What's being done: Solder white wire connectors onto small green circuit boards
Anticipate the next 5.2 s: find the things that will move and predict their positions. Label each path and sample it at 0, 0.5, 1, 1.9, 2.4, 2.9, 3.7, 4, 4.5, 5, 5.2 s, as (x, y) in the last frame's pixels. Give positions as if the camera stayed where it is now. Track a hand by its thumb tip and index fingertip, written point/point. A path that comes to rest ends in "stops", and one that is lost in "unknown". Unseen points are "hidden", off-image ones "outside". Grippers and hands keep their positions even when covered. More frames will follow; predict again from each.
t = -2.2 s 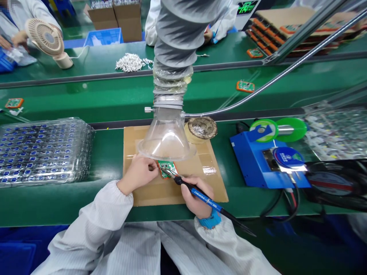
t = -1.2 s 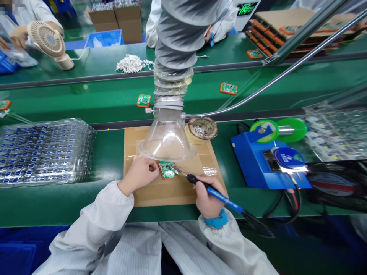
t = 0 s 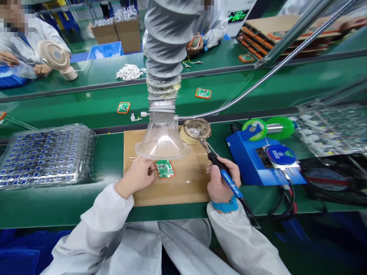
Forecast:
blue and black soldering iron: (225, 175) (224, 173) (223, 174) (174, 190) (178, 191) (177, 190) (175, 188) (181, 187) (182, 187) (181, 189) (188, 188)
green circuit board with orange rim and wire connector: (165, 169) (135, 140) (70, 114) stops
green circuit board with orange rim and wire connector: (123, 108) (123, 108) (105, 107) (138, 187) (143, 185) (146, 183) (152, 179) (153, 177) (158, 172) (161, 170) (162, 171)
small blue component: hidden hidden hidden hidden hidden (33, 180) (78, 164) (145, 175) hidden hidden hidden
left hand: (151, 172)/(152, 175) (133, 136)/(129, 138) (119, 118)/(116, 117) (133, 171)/(132, 170) (28, 180)/(36, 178) (29, 180)/(32, 180) (73, 167)/(70, 169) (144, 170)/(142, 172) (165, 180)/(164, 183) (161, 176)/(159, 180) (155, 171)/(155, 175)
right hand: (212, 165)/(216, 160) (211, 165)/(215, 160) (210, 165)/(214, 160) (165, 185)/(164, 173) (167, 187)/(167, 174) unknown

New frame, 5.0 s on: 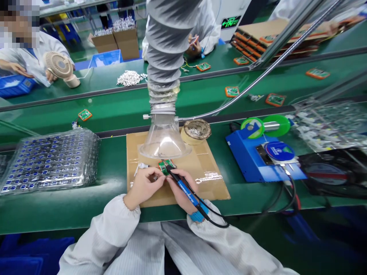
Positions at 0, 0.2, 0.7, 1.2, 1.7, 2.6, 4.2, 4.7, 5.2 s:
blue and black soldering iron: (185, 188) (192, 187) (199, 188) (195, 190) (194, 190) (195, 192) (222, 178) stops
green circuit board with orange rim and wire connector: (166, 167) (168, 169) (170, 172) (170, 173) (170, 173) (169, 172) (133, 153) (108, 116) (108, 116)
left hand: (165, 176)/(163, 180) (159, 172)/(159, 176) (155, 170)/(156, 176) (156, 170)/(156, 176) (156, 170)/(156, 176) (156, 170)/(156, 176) (132, 144)/(127, 146) unknown
right hand: (168, 178)/(170, 172) (176, 178)/(179, 172) (185, 183)/(184, 180) (181, 183)/(181, 181) (181, 183)/(181, 182) (181, 185)/(181, 184) (207, 170)/(210, 163) stops

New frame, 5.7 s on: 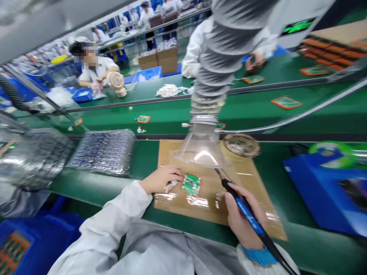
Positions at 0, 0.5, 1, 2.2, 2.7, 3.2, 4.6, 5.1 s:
blue and black soldering iron: (243, 208) (204, 199) (203, 201) (215, 199) (221, 196) (219, 194) (235, 208) (236, 209)
green circuit board with orange rim and wire connector: (191, 184) (191, 184) (193, 184) (196, 181) (198, 173) (202, 173) stops
left hand: (173, 184)/(185, 184) (101, 160)/(105, 159) (95, 162)/(95, 166) (134, 159)/(134, 161) (197, 183)/(196, 186) (197, 182)/(196, 185) (189, 176)/(188, 178) (188, 176)/(187, 178)
right hand: (224, 193)/(227, 185) (194, 196)/(196, 181) (192, 196)/(194, 182) (205, 190)/(204, 178) (203, 186)/(209, 177) (202, 183)/(206, 176) (216, 195)/(216, 193) (218, 195)/(218, 193)

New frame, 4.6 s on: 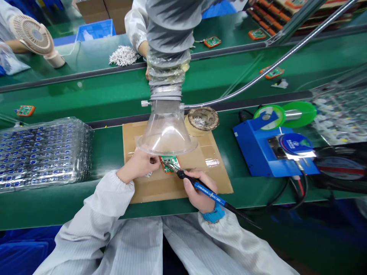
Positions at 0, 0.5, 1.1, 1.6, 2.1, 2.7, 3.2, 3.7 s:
blue and black soldering iron: (201, 187) (201, 187) (202, 189) (233, 180) (237, 161) (237, 168) (232, 162) hidden
green circuit board with orange rim and wire connector: (170, 163) (171, 163) (171, 163) (170, 163) (171, 165) (91, 86) stops
left hand: (158, 163)/(157, 165) (157, 163)/(156, 166) (158, 163)/(157, 166) (157, 163)/(155, 166) (152, 166)/(150, 169) (121, 128)/(119, 122) (24, 172)/(32, 169) (21, 165)/(19, 171)
right hand: (184, 178)/(184, 176) (185, 178)/(185, 176) (186, 179)/(186, 177) (211, 170)/(210, 168) (223, 150)/(227, 142) (221, 157)/(225, 149) (213, 158)/(218, 150) unknown

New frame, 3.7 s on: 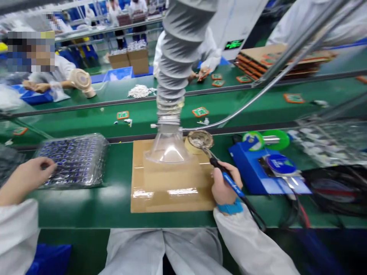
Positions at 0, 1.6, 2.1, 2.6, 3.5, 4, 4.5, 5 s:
blue and black soldering iron: hidden (230, 178) (226, 194) (179, 187) (183, 189) (183, 187) (188, 187) (198, 196)
green circuit board with orange rim and wire connector: (200, 112) (152, 133) (158, 167) (165, 178) (165, 178) (166, 175) stops
left hand: (59, 163)/(56, 168) (144, 147)/(141, 148) (146, 168)/(150, 166) (156, 178)/(162, 172) (161, 182)/(159, 186) (171, 187)/(166, 189) (161, 182)/(162, 186) (157, 179)/(156, 184)

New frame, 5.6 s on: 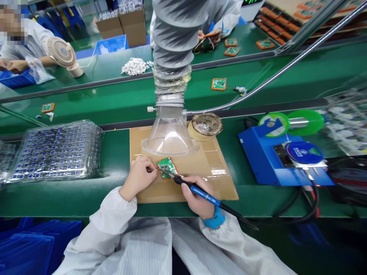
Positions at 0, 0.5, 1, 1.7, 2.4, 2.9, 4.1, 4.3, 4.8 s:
blue and black soldering iron: (197, 190) (196, 191) (195, 191) (233, 167) (237, 172) (233, 174) (234, 175) (233, 177) (235, 174)
green circuit board with orange rim and wire connector: (167, 168) (167, 168) (166, 168) (167, 169) (92, 102) stops
small blue component: hidden hidden hidden hidden hidden hidden hidden (48, 153) (142, 109)
left hand: (154, 170)/(154, 175) (154, 170)/(153, 175) (154, 170)/(153, 175) (155, 171)/(154, 176) (127, 111)/(124, 109) (77, 166)/(82, 163) (49, 158)/(48, 158) (49, 154)/(47, 157) (146, 97)/(140, 100)
right hand: (183, 183)/(182, 182) (182, 184)/(180, 183) (182, 184)/(180, 183) (222, 156)/(227, 148) (222, 164)/(225, 157) (217, 168)/(217, 163) (220, 168)/(221, 162) stops

